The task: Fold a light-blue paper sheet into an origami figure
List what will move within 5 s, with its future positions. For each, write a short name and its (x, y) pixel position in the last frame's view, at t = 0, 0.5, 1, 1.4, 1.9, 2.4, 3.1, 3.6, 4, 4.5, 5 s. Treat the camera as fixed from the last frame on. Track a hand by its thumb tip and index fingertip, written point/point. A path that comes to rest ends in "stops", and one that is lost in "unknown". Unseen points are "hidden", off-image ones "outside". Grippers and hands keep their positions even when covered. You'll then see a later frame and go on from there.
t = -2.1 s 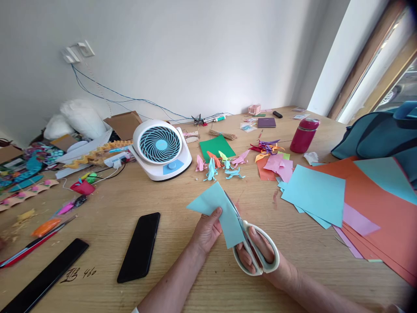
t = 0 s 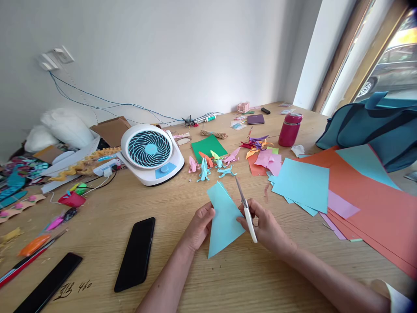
light-blue folded paper triangle: (225, 223) (203, 210) (199, 209) (195, 207) (200, 209) (204, 207) (202, 205) (200, 203) (203, 205) (206, 207) (210, 210)
white-handled scissors: (247, 214) (243, 230) (238, 247) (237, 248) (238, 242) (242, 237) (242, 237) (242, 236) (241, 237) (241, 236) (242, 218)
left hand: (214, 207)/(224, 206) (196, 196)/(197, 197) unknown
right hand: (237, 219)/(241, 215) (238, 224)/(234, 239) (234, 244)/(231, 266) (232, 246)/(231, 269) (235, 239)/(231, 261) (237, 231)/(230, 251) (237, 230)/(235, 251) (237, 230)/(237, 251) (236, 231)/(234, 252) (236, 228)/(236, 250) (237, 220)/(235, 228)

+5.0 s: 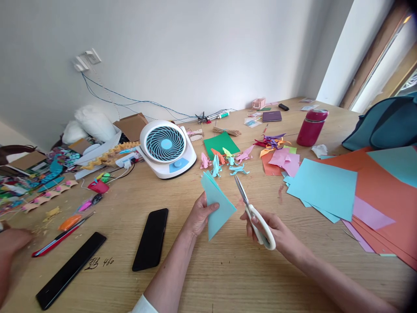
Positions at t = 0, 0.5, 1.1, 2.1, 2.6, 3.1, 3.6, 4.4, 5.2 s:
light-blue folded paper triangle: (220, 206) (228, 213) (240, 224) (227, 210) (232, 211) (238, 202) (240, 206) (240, 209) (245, 213)
white-handled scissors: (254, 217) (262, 199) (249, 209) stops
light-blue rectangular paper offcut: hidden hidden (251, 203) (324, 175) (325, 188) stops
left hand: (221, 204)/(219, 190) (229, 211)/(227, 197) (245, 223)/(242, 208) (224, 201)/(225, 200) (228, 205)/(228, 200) (228, 207)/(228, 205) (218, 201)/(223, 192) (221, 204)/(226, 195) (223, 207)/(229, 198)
right hand: (248, 218)/(245, 226) (268, 203)/(269, 204) (252, 206)/(256, 217) (338, 180)/(336, 174) (254, 201)/(249, 193) (254, 214)/(255, 218) (265, 209)/(252, 203) (259, 221)/(249, 200) (262, 210)/(254, 204)

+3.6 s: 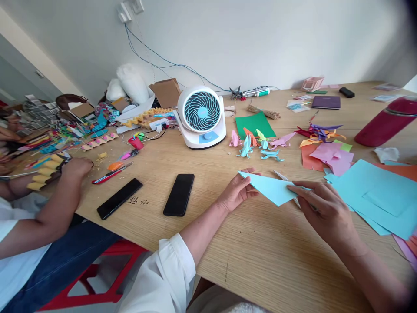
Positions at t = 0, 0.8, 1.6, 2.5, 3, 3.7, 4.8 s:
light-blue folded paper triangle: (272, 188) (272, 190) (275, 195) (273, 203) (272, 204) (271, 205) (270, 202)
left hand: (251, 177)/(255, 170) (253, 180)/(258, 173) (256, 183)/(260, 177) (261, 197)/(268, 196) (261, 204)/(264, 201) (269, 215)/(271, 203) (275, 214)/(273, 204)
right hand: (299, 197)/(287, 188) (290, 206)/(283, 185) (296, 197)/(286, 190) (298, 201)/(288, 197) (299, 202)/(291, 199) (289, 206)/(285, 203) (287, 209)/(281, 200)

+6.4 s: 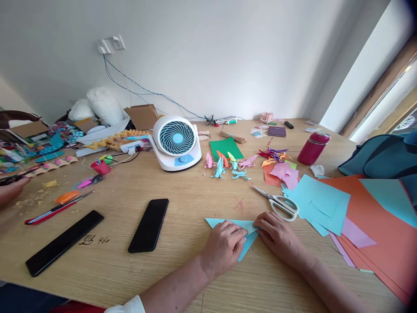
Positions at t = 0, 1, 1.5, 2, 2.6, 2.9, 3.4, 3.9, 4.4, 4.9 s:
left hand: (244, 238)/(250, 235) (237, 232)/(240, 241) (238, 233)/(240, 241) (237, 230)/(240, 239) (249, 237)/(246, 237) (251, 234)/(248, 237) (249, 233)/(246, 237) (249, 231)/(245, 237) (249, 229)/(245, 235) (244, 222)/(241, 230)
right hand: (259, 228)/(254, 229) (260, 230)/(261, 235) (261, 228)/(261, 234) (261, 226)/(262, 233) (261, 228)/(262, 234) (261, 230)/(261, 236) (277, 217)/(274, 221) (269, 229)/(267, 231) (267, 226)/(269, 231) (264, 224)/(270, 230)

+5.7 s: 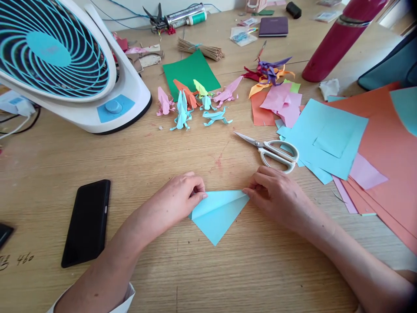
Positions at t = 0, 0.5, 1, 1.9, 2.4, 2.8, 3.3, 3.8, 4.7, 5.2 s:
light-blue folded paper triangle: (218, 212) (217, 212) (217, 212) (217, 207) (215, 208) (214, 208) (221, 205) (220, 204) (218, 204) (216, 204)
left hand: (204, 194)/(200, 200) (201, 193)/(199, 199) (201, 194)/(201, 197) (217, 215)/(222, 202) (215, 218)/(222, 202) (214, 217)/(222, 202) (212, 217)/(222, 201) (212, 218)/(225, 200) (214, 223)/(228, 200) (213, 225)/(224, 198)
right hand: (247, 189)/(254, 194) (246, 188)/(254, 193) (246, 190)/(245, 193) (234, 205)/(227, 203) (235, 205)/(227, 203) (234, 205)/(226, 203) (269, 212)/(252, 199) (263, 212)/(248, 195) (264, 212)/(248, 194) (262, 211)/(249, 192)

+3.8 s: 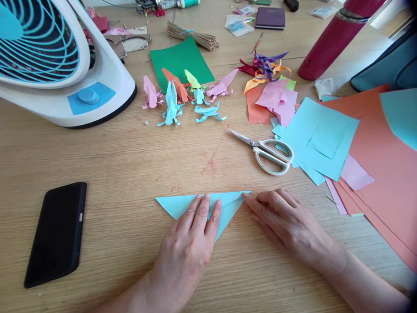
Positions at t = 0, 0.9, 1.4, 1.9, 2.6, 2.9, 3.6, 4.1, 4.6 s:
left hand: (204, 225)/(218, 204) (206, 229)/(221, 203) (205, 231)/(217, 202) (204, 230)/(219, 202) (202, 231)/(218, 201) (201, 233)/(223, 204) (202, 231)/(221, 203) (203, 231)/(220, 203) (213, 231)/(219, 203)
right hand: (257, 215)/(242, 198) (258, 216)/(242, 197) (257, 214)/(244, 195) (255, 213)/(244, 191) stops

